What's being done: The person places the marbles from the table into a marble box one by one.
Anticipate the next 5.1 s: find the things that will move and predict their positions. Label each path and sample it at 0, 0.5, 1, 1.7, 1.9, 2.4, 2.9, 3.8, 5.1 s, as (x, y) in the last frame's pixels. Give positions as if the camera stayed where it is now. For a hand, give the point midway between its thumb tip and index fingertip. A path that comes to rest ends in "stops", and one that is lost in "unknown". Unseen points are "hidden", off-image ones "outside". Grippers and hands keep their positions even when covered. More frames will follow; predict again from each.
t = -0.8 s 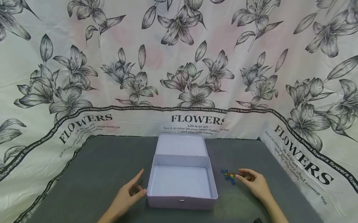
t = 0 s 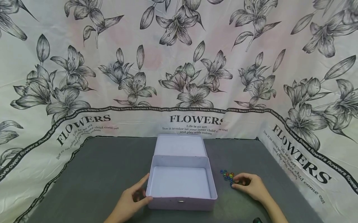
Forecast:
blue glass marble: (232, 184) (230, 184) (230, 180) (217, 158) (208, 155) (187, 155) (173, 159) (173, 178) (174, 192)
right hand: (235, 181) (233, 183) (232, 178) (221, 158) (212, 156) (190, 155) (176, 159) (177, 177) (218, 156)

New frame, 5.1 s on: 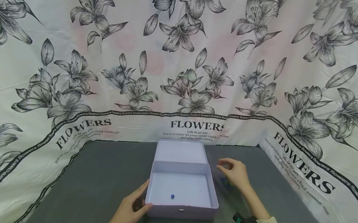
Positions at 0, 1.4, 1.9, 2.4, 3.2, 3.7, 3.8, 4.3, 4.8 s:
red glass marble: hidden (234, 181) (233, 180) (233, 175) (216, 166) (188, 162) (183, 161) (172, 163) (173, 175)
right hand: (219, 163) (234, 180) (234, 180) (235, 174) (219, 165) (191, 162) (187, 162) (178, 165) (179, 177)

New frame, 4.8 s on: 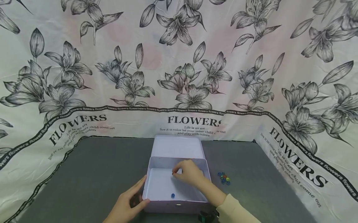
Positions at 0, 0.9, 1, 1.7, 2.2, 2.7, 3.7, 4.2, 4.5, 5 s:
red glass marble: (173, 173) (172, 198) stops
right hand: (176, 173) (176, 172) (177, 170) (188, 158) (220, 161) (231, 169) (229, 177) stops

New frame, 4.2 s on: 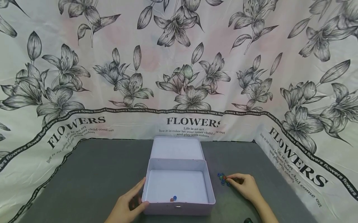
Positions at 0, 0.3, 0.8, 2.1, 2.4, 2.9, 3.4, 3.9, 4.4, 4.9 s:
yellow glass marble: (227, 180) (226, 180) (228, 181) (201, 162) (190, 160) (176, 155) (174, 165) (172, 179) (172, 182) (170, 200)
right hand: (228, 178) (229, 179) (229, 180) (204, 161) (192, 158) (179, 153) (176, 162) (176, 176) (177, 178) (178, 166)

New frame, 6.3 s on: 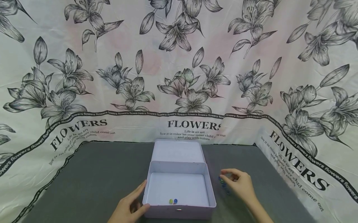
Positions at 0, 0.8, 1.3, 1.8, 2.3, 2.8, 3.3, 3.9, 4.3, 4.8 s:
blue glass marble: (228, 192) (228, 192) (229, 192) (228, 191) (228, 185) (219, 179) (205, 168) (188, 157) (180, 152) (174, 156)
right hand: (222, 174) (227, 190) (229, 191) (229, 190) (230, 184) (223, 177) (208, 167) (191, 158) (182, 154) (176, 159)

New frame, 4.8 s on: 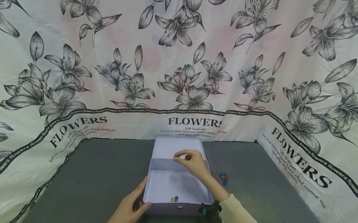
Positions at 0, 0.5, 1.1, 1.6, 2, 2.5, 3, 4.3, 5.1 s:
blue glass marble: (175, 157) (172, 173) (167, 197) stops
blue glass marble: (225, 183) (225, 183) (225, 183) (225, 183) hidden hidden hidden (224, 183) (220, 175)
right hand: (177, 157) (175, 173) (176, 173) (180, 164) (195, 161) (217, 163) (227, 174) (226, 182) (222, 174)

